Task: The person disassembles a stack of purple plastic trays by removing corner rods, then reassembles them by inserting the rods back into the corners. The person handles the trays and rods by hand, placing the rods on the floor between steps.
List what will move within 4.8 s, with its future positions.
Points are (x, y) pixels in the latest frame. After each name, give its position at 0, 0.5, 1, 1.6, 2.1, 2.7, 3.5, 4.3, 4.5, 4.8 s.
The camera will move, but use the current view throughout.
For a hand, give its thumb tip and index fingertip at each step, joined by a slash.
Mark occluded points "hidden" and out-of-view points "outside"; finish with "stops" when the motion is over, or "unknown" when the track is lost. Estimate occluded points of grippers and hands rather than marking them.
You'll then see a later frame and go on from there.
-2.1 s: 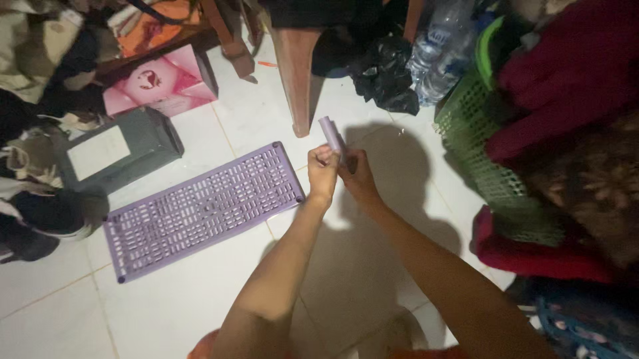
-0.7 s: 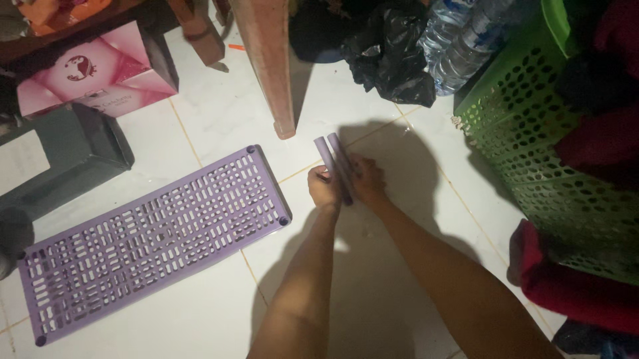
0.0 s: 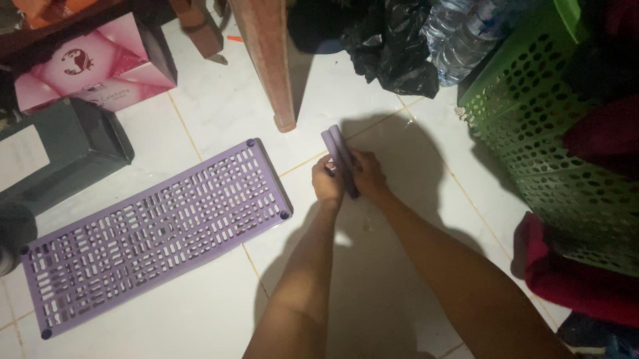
purple plastic rod: (338, 165) (339, 166) (340, 159) (356, 169) stops
left hand: (338, 168)/(330, 158) (340, 166)/(332, 160) (349, 164)/(326, 148) (358, 171)/(343, 112) (487, 155)/outside unknown
right hand: (355, 166)/(351, 150) (350, 165)/(354, 152) (359, 164)/(366, 141) (382, 173)/(397, 130) (543, 138)/outside unknown

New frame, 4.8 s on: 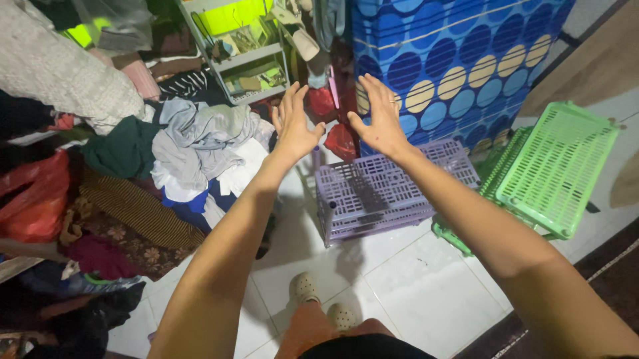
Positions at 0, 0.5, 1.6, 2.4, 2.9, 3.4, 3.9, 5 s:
purple plastic rod: (316, 161) (316, 161) (320, 170) (320, 173) (320, 172) (319, 171) (321, 166) (297, 80)
left hand: (324, 128)/(304, 87) (317, 167)/(298, 137) (325, 190)/(316, 177) (323, 190)/(314, 177) (324, 187)/(314, 177) (323, 186)/(313, 177) (324, 186)/(314, 176) (301, 86)/(306, 81)
right hand: (351, 116)/(363, 77) (320, 148)/(331, 121) (311, 164)/(315, 175) (312, 166)/(315, 176) (312, 165)/(315, 175) (312, 166)/(313, 174) (312, 161)/(317, 173) (303, 94)/(302, 86)

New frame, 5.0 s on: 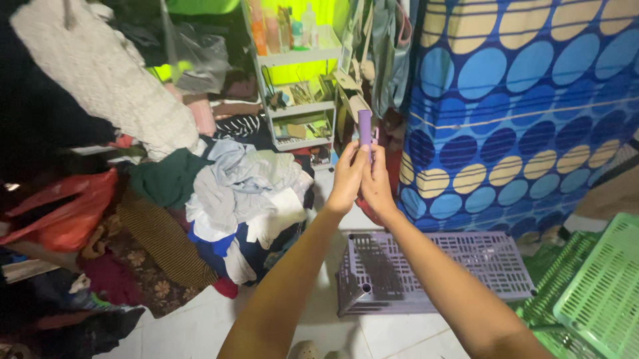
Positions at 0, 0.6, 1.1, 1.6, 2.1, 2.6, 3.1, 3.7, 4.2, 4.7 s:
purple plastic rod: (365, 143) (374, 84) (350, 53) (182, 71) outside outside outside outside outside outside
left hand: (365, 148)/(370, 144) (373, 95)/(375, 87) (351, 69)/(351, 56) (196, 87)/(202, 70) outside outside outside outside outside outside
right hand: (365, 156)/(365, 148) (369, 105)/(371, 92) (350, 90)/(347, 81) (203, 116)/(202, 107) outside outside outside outside outside outside

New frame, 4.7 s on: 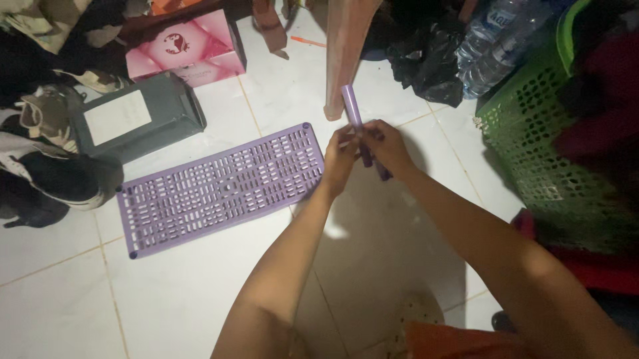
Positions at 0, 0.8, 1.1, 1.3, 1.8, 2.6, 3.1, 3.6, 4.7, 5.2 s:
purple plastic rod: (356, 126) (354, 158) (351, 161) (349, 160) (351, 163) (372, 159) stops
left hand: (358, 137)/(355, 126) (357, 170)/(363, 160) (353, 172)/(359, 164) (351, 169)/(356, 162) (349, 172)/(354, 164) (352, 153)/(352, 129) (360, 112)/(334, 50) outside unknown
right hand: (362, 135)/(361, 135) (356, 163)/(356, 162) (352, 167)/(354, 163) (352, 167)/(353, 160) (351, 168)/(354, 162) (372, 150)/(371, 130) (395, 112)/(415, 57) outside unknown

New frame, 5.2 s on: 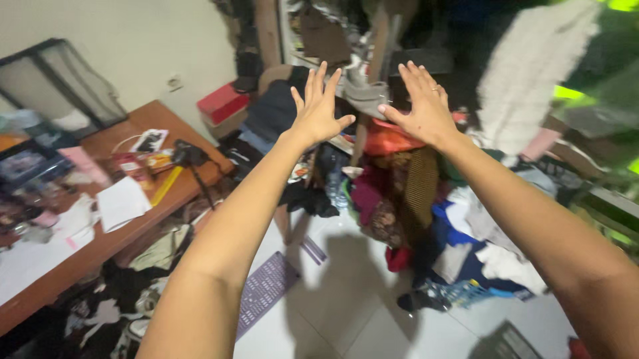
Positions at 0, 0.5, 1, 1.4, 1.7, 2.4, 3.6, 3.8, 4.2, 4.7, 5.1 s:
left hand: (352, 123)/(337, 69) (492, 153)/(496, 87) outside outside outside outside outside outside outside outside outside
right hand: (381, 112)/(403, 67) (548, 152)/(606, 102) outside outside outside outside outside outside outside outside outside

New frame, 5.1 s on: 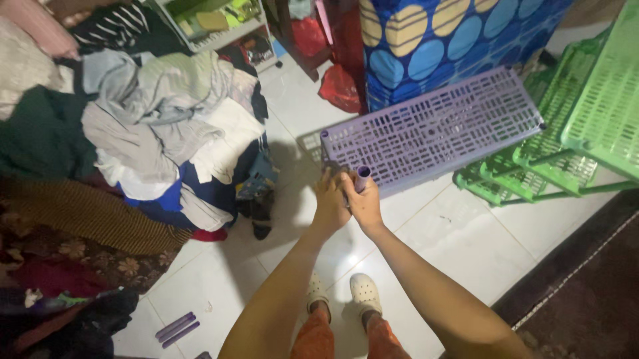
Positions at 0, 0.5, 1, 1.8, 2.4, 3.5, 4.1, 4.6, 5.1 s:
purple plastic rod: (360, 183) (383, 118) outside hidden hidden hidden hidden outside outside
left hand: (354, 199)/(352, 176) (366, 158)/(363, 137) (341, 85)/(331, 71) (139, 62)/(108, 57) outside unknown
right hand: (344, 177)/(346, 186) (366, 126)/(372, 118) (348, 19)/outside outside unknown

